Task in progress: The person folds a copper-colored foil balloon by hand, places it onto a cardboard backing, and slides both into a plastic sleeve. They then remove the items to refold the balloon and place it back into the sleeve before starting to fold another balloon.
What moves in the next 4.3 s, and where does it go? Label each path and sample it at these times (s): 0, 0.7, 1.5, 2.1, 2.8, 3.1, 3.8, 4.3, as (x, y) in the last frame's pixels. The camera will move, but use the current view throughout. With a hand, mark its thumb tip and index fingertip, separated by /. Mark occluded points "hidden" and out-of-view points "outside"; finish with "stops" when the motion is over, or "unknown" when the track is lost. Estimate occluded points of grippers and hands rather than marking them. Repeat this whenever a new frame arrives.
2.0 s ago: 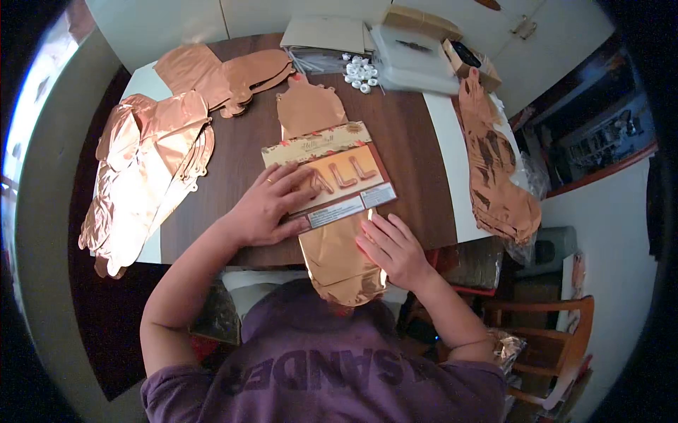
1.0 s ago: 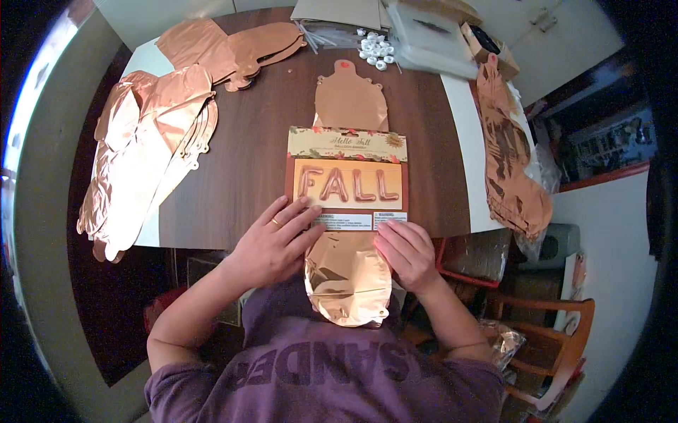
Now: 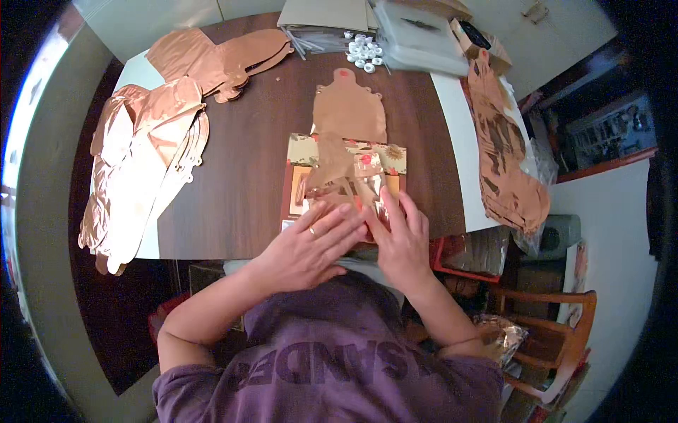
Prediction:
copper foil balloon: (347, 164) (359, 159) (361, 134) (369, 123) (359, 183) (356, 185) (361, 176) (379, 199)
cardboard backing printed FALL: (346, 185) (354, 185) (351, 218) (355, 205) (351, 200) (349, 202) (429, 185) (393, 209)
left hand: (340, 276)/(364, 227) (333, 276)/(357, 225) (330, 274)/(344, 240) (330, 216)/(355, 174) (323, 193)/(327, 142) (323, 209)/(343, 151) (372, 233)/(362, 182) (381, 278)/(394, 239)
right hand: (377, 232)/(367, 208) (405, 159)/(414, 151) (399, 185)/(411, 171) (387, 125)/(394, 124) (392, 203)/(392, 185) (377, 241)/(380, 192) (420, 237)/(424, 223) (398, 248)/(377, 236)

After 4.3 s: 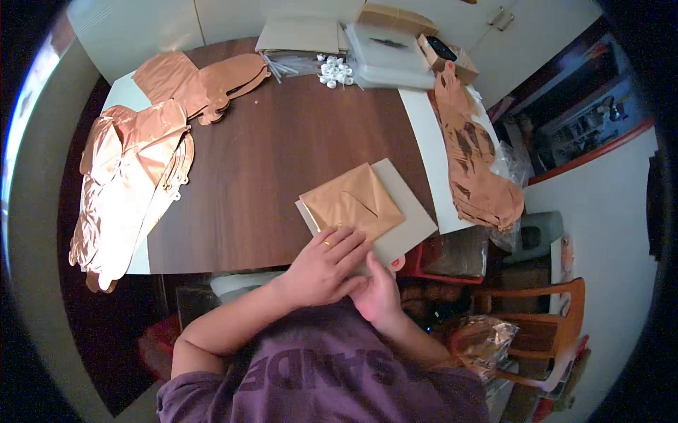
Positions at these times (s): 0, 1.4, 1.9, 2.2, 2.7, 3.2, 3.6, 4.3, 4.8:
copper foil balloon: (352, 207) (350, 212) (353, 218) (358, 227) (354, 235) (348, 239) (341, 234) (335, 215) (334, 214)
cardboard backing printed FALL: (367, 217) (361, 229) (363, 231) (370, 238) (364, 244) (360, 243) (351, 242) (341, 227) (338, 227)
left hand: (360, 281)/(368, 243) (335, 260)/(341, 216) (352, 269)/(358, 218) (356, 277)/(362, 227) (340, 236)/(338, 200) (335, 199)/(327, 199) (326, 194)/(308, 186) (345, 239)/(331, 197) (336, 236)/(331, 197)
right hand: (374, 252)/(354, 243) (333, 299)/(331, 251) (415, 265)/(419, 269) (397, 265)/(396, 255) (368, 267)/(372, 251) (367, 273)/(364, 274) (353, 275)/(351, 263) (377, 288)/(379, 289) (336, 222)/(355, 182)

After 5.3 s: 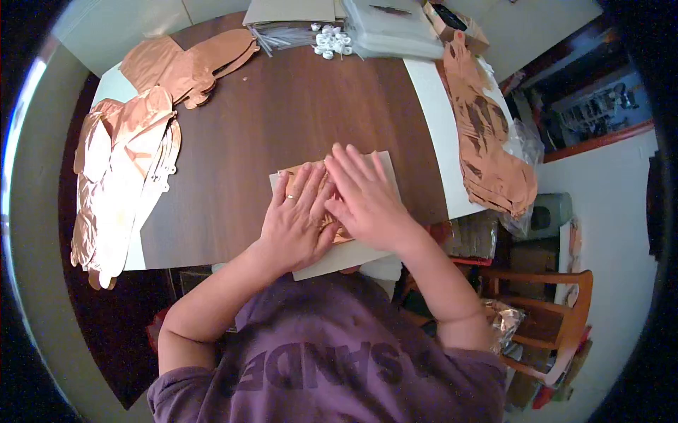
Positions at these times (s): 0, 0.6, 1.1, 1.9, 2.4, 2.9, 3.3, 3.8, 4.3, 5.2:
copper foil balloon: (331, 203) (322, 206) (326, 207) (322, 216) (319, 209) (306, 196) stops
cardboard backing printed FALL: (336, 214) (335, 218) (338, 218) (434, 221) (316, 193) (301, 187) (299, 188) (299, 188) (305, 194) (305, 194)
left hand: (333, 225)/(329, 178) (326, 234)/(307, 176) (336, 235)/(324, 176) (296, 264)/(322, 194) (297, 257)/(314, 191) (294, 245)/(299, 183) (293, 246)/(287, 183) (282, 247)/(288, 220) (281, 248)/(294, 216) (271, 230)/(283, 203)
right hand: (326, 204)/(334, 156) (326, 212)/(333, 161) (329, 208)/(337, 159) (482, 242)/(478, 227) (372, 218)/(386, 214) (319, 177)/(312, 145) (319, 174)/(313, 137) (321, 171)/(314, 135) (338, 130)/(332, 112) (375, 210)/(377, 207)

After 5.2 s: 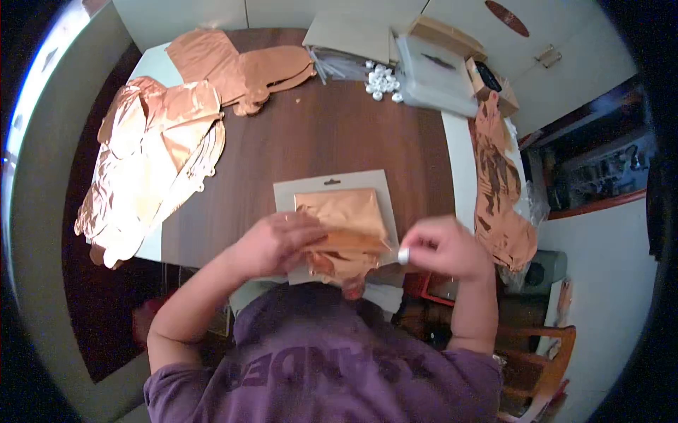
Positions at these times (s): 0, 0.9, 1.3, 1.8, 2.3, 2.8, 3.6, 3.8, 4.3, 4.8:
copper foil balloon: (341, 231) (348, 225) (345, 223) (342, 231) (351, 229) (348, 227) (368, 258) (375, 261) (428, 240) (465, 245)
cardboard backing printed FALL: (335, 223) (335, 223) (335, 223) (334, 225) (335, 223) (335, 223) (364, 256) (369, 258) (417, 239) (450, 242)
clear plastic sleeve: hidden hidden hidden hidden hidden hidden hidden hidden (440, 77) (460, 98)
left hand: (307, 253)/(323, 231) (314, 231)/(335, 213) (314, 252)/(328, 237) (347, 273)/(341, 207) (349, 268)/(344, 203) (351, 255)/(339, 195) (322, 214)/(320, 174) (361, 149)/(367, 127) (428, 75)/(422, 69) (438, 96)/(432, 93)
right hand: (405, 252)/(406, 249) (357, 226)/(365, 215) (399, 216)/(405, 193) (351, 216)/(356, 179) (369, 221)/(374, 184) (379, 209)/(382, 180) (386, 283)/(380, 279) (394, 284)/(391, 278) (444, 269)/(439, 261) (485, 271)/(490, 240)

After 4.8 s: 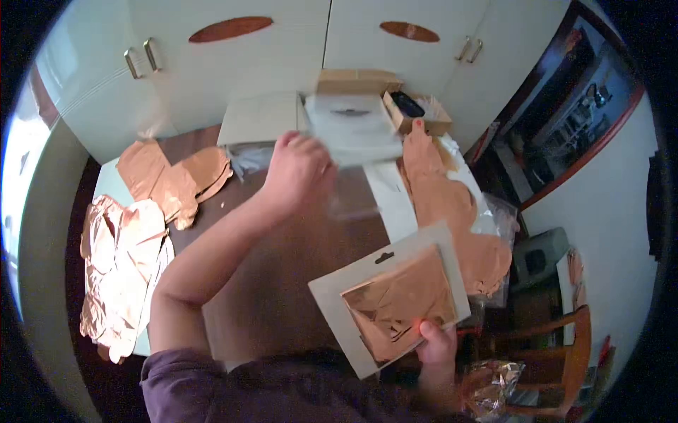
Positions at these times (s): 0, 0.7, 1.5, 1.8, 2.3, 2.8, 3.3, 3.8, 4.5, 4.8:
copper foil balloon: (398, 304) (319, 354) (332, 348) (333, 347) (316, 335) (295, 343) (302, 388) (293, 353) (297, 317) (296, 319)
cardboard backing printed FALL: (392, 298) (311, 355) (328, 347) (331, 345) (312, 333) (292, 341) (298, 380) (290, 347) (296, 314) (292, 316)
clear plastic sleeve: (355, 159) (289, 276) (296, 282) (298, 284) (286, 286) (281, 313) (298, 351) (291, 345) (297, 312) (294, 313)
left hand: (330, 167)/(324, 166) (269, 318)/(271, 304) (274, 325)/(269, 321) (280, 326)/(273, 319) (290, 332)/(294, 322) (257, 341)/(256, 318) (244, 361)/(266, 358) (267, 393)/(230, 349) (264, 369)/(232, 329) (310, 316)/(286, 275)
right hand: (423, 325)/(431, 287) (346, 361)/(341, 350) (353, 365)/(354, 363) (355, 367)/(354, 364) (330, 359)/(322, 354) (316, 370)/(308, 356) (355, 344)/(339, 340) (329, 377)/(341, 341) (332, 360)/(324, 354) (312, 355)/(302, 348)

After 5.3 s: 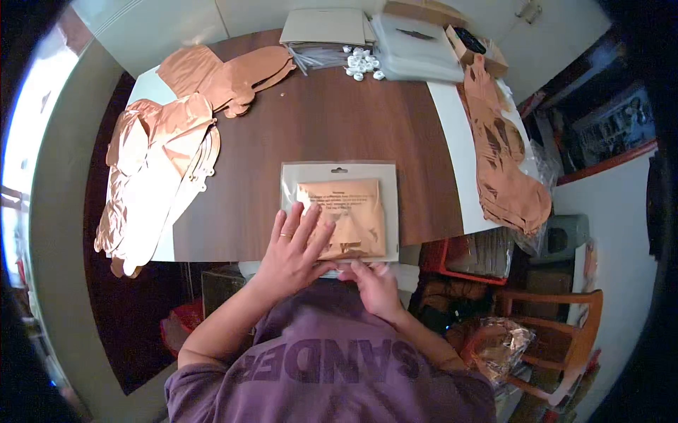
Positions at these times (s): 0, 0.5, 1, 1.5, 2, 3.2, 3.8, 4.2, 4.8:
copper foil balloon: (341, 218) (343, 213) (335, 205) stops
cardboard backing printed FALL: (339, 213) (340, 208) (333, 200) (332, 198) (332, 198) (338, 199) stops
clear plastic sleeve: (339, 213) (340, 208) (333, 200) (332, 198) (332, 198) (338, 199) stops
clear plastic straw: hidden hidden hidden hidden (329, 97) (382, 209) (383, 209) (385, 205) (429, 177)
clear plastic straw: hidden hidden hidden hidden (320, 88) (387, 212) (392, 206) (394, 212) (394, 212)
left hand: (332, 264)/(329, 220) (330, 258)/(326, 215) (320, 256)/(322, 216) (336, 255)/(345, 218) (332, 254)/(340, 221) (337, 249)/(342, 238) (337, 249)/(343, 238) (333, 254)/(341, 238) (341, 250)/(347, 235)
right hand: (354, 260)/(347, 251) (402, 259)/(413, 253) (372, 250)/(372, 221) (308, 71)/(314, 69) (356, 119)/(362, 119) (395, 253)/(399, 222) (378, 249)/(393, 242) (388, 244)/(396, 245) (441, 225)/(439, 228)

